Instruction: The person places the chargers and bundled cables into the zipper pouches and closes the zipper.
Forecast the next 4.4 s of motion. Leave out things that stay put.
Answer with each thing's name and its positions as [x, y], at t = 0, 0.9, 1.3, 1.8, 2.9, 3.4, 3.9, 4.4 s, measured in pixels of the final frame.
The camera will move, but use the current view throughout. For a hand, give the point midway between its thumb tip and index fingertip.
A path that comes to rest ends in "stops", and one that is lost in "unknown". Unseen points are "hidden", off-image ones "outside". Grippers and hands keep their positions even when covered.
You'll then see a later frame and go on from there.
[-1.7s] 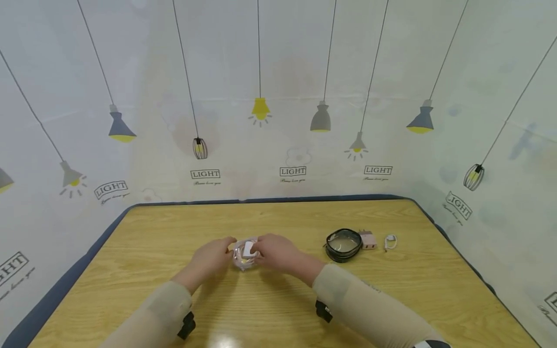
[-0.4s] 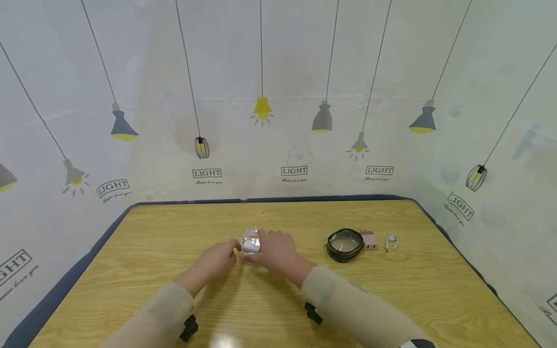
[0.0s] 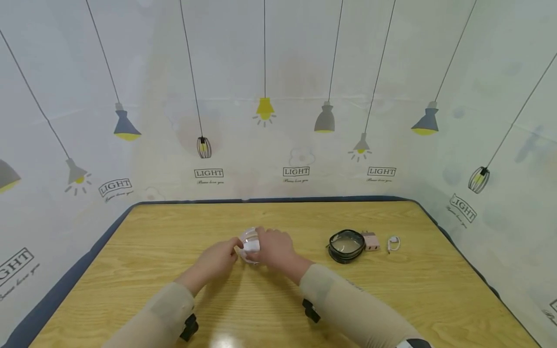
clear pink zipper pouch with charger and cable: [251, 245] [252, 248] [250, 244] [246, 238] [242, 228] stops
left hand: [243, 248] [239, 245] [238, 245] [235, 231] stops
right hand: [255, 241] [261, 242] [266, 247] [258, 234] [254, 227] stops

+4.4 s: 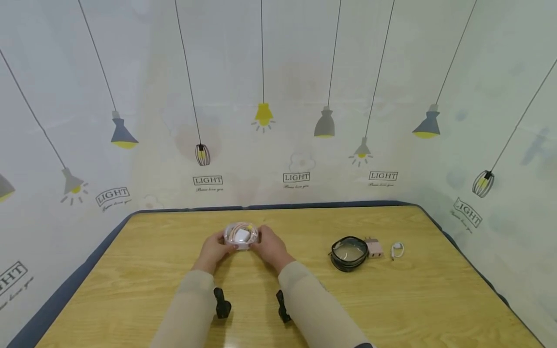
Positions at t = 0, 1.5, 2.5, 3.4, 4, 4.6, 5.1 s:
clear zipper pouch with black trim: [349, 253] [349, 253] [349, 253] [348, 254] [345, 254] [327, 258] [310, 259]
left hand: [236, 235] [234, 230] [294, 240] [316, 251] [318, 251] [311, 251] [298, 252]
right hand: [255, 236] [266, 243] [315, 248] [351, 248] [349, 252] [333, 256] [317, 256]

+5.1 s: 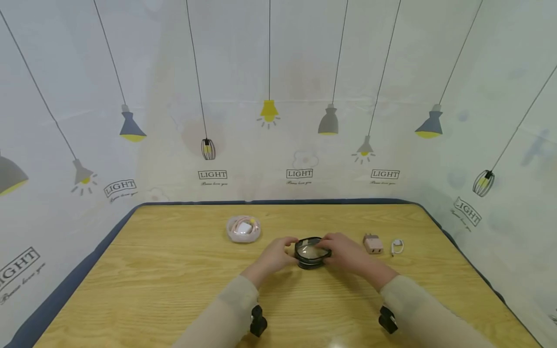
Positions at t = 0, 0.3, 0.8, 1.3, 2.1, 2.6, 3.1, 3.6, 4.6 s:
clear zipper pouch with black trim: [312, 252] [302, 252] [295, 250] stops
left hand: [300, 247] [293, 248] [287, 245] [286, 241] [282, 236] [280, 233] stops
right hand: [319, 251] [310, 250] [302, 248] [301, 240] [306, 241] stops

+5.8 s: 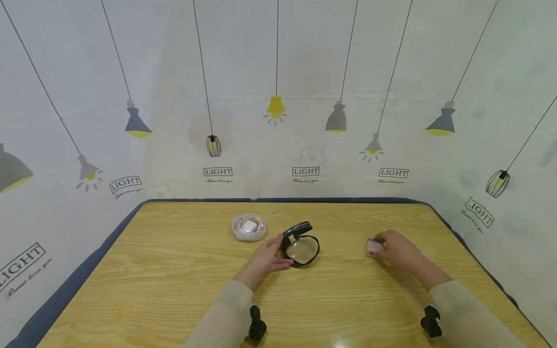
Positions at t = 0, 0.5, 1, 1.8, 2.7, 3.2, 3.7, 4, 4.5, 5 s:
pink wall charger: [375, 247] [364, 246] [347, 249] [315, 251] [300, 252] stops
right hand: [369, 244] [358, 242] [342, 245] [312, 248] [299, 249] [296, 249] [294, 251] stops

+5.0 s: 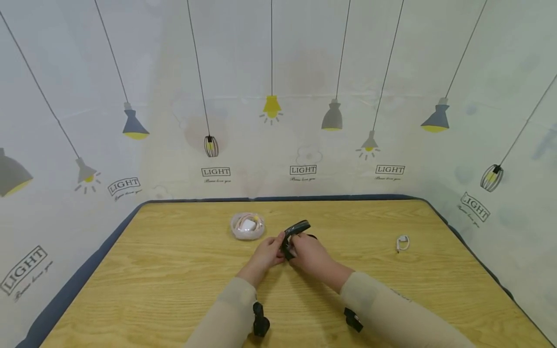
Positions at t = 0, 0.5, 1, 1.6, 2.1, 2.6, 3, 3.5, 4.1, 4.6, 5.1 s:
right hand: [290, 250] [292, 247] [317, 245] [350, 243] [374, 241] [389, 239] [396, 239] [399, 239] [397, 241] stops

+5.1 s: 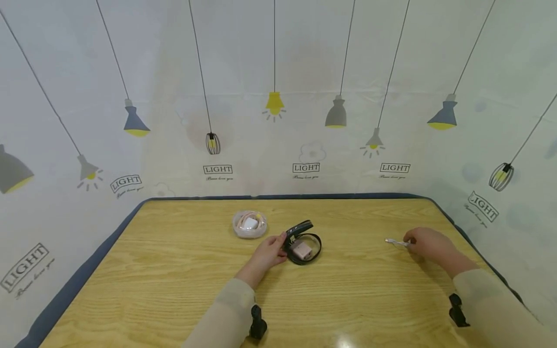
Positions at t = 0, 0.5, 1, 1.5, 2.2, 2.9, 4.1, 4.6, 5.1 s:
bundled white cable: [398, 243] [394, 239] [380, 241] [362, 243] [342, 240] [323, 238] [309, 241] stops
right hand: [401, 242] [395, 240] [383, 241] [367, 244] [347, 242] [329, 239] [314, 243] stops

